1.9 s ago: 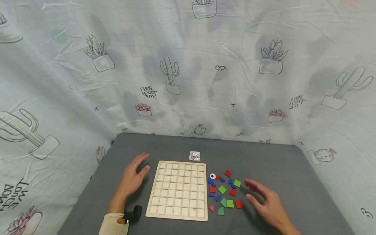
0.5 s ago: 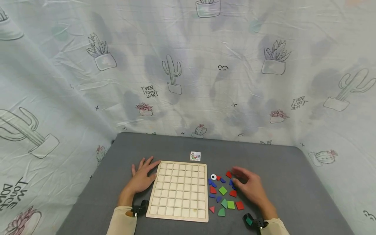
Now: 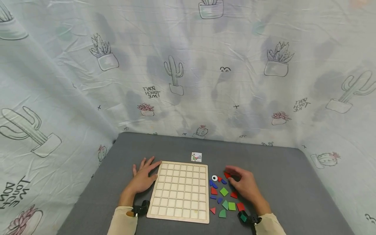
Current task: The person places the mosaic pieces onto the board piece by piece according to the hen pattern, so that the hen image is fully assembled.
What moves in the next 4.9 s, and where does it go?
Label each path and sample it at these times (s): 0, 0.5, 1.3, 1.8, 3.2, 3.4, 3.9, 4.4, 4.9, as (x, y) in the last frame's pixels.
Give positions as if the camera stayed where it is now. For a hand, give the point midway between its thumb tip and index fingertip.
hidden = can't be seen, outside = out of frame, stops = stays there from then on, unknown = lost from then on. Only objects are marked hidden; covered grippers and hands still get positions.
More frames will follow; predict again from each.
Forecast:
red quarter-circle piece: (227, 176) (227, 175) (225, 173) (225, 174) (202, 171) (193, 170) (176, 169) (170, 172) (170, 172)
right hand: (226, 175) (230, 174) (222, 173) (223, 174) (201, 171) (192, 170) (174, 169) (167, 171) (166, 172)

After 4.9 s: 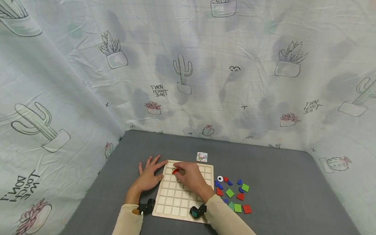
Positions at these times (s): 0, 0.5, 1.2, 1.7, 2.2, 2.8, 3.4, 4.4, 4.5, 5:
white round eye piece: (220, 178) (220, 178) (220, 178) (220, 178) (220, 178) (220, 179) (220, 177) (189, 176) (185, 177) (175, 176)
right hand: (172, 171) (172, 171) (202, 179) (229, 183) (225, 180) (218, 180) (218, 178) (187, 177) (183, 178) (172, 176)

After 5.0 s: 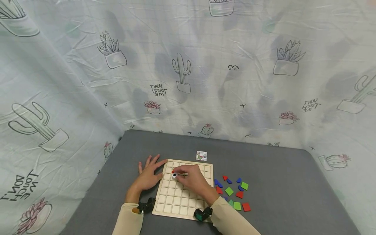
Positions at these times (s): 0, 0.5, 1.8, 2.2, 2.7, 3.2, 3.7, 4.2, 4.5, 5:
red triangle piece: (218, 211) (218, 211) (218, 211) (218, 211) (218, 211) (218, 211) (218, 211) (217, 211) (217, 212) (210, 199)
right hand: (171, 176) (170, 177) (193, 184) (217, 190) (224, 210) (219, 222) (216, 215) (214, 214) (213, 214) (208, 201)

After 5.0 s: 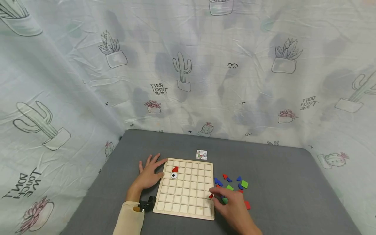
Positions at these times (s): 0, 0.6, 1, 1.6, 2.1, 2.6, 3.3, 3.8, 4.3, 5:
red triangle piece: (211, 196) (180, 178) (170, 174) stops
right hand: (209, 198) (177, 178) (166, 174) (161, 177) (162, 176) (177, 184) (232, 195) (250, 190) (248, 184) (246, 185)

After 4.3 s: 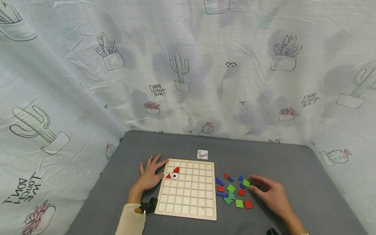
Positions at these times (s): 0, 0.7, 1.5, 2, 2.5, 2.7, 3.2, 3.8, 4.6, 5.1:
green square piece: (246, 183) (246, 183) (246, 181) (245, 180) (228, 176) (219, 176) (200, 172) (180, 177) (174, 182) (174, 183)
right hand: (249, 184) (248, 184) (247, 183) (247, 181) (227, 177) (219, 177) (200, 174) (178, 178) (171, 184) (170, 185)

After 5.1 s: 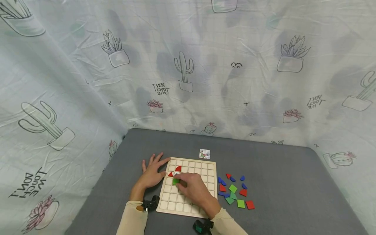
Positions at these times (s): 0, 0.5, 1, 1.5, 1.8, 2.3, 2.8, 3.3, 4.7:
blue semicircle piece: (244, 186) (244, 186) (244, 186) (244, 186) (244, 186) (244, 186) (244, 185) (242, 180) (243, 177)
right hand: (172, 184) (171, 183) (188, 190) (224, 199) (237, 199) (240, 198) (239, 196) (233, 191) (232, 187)

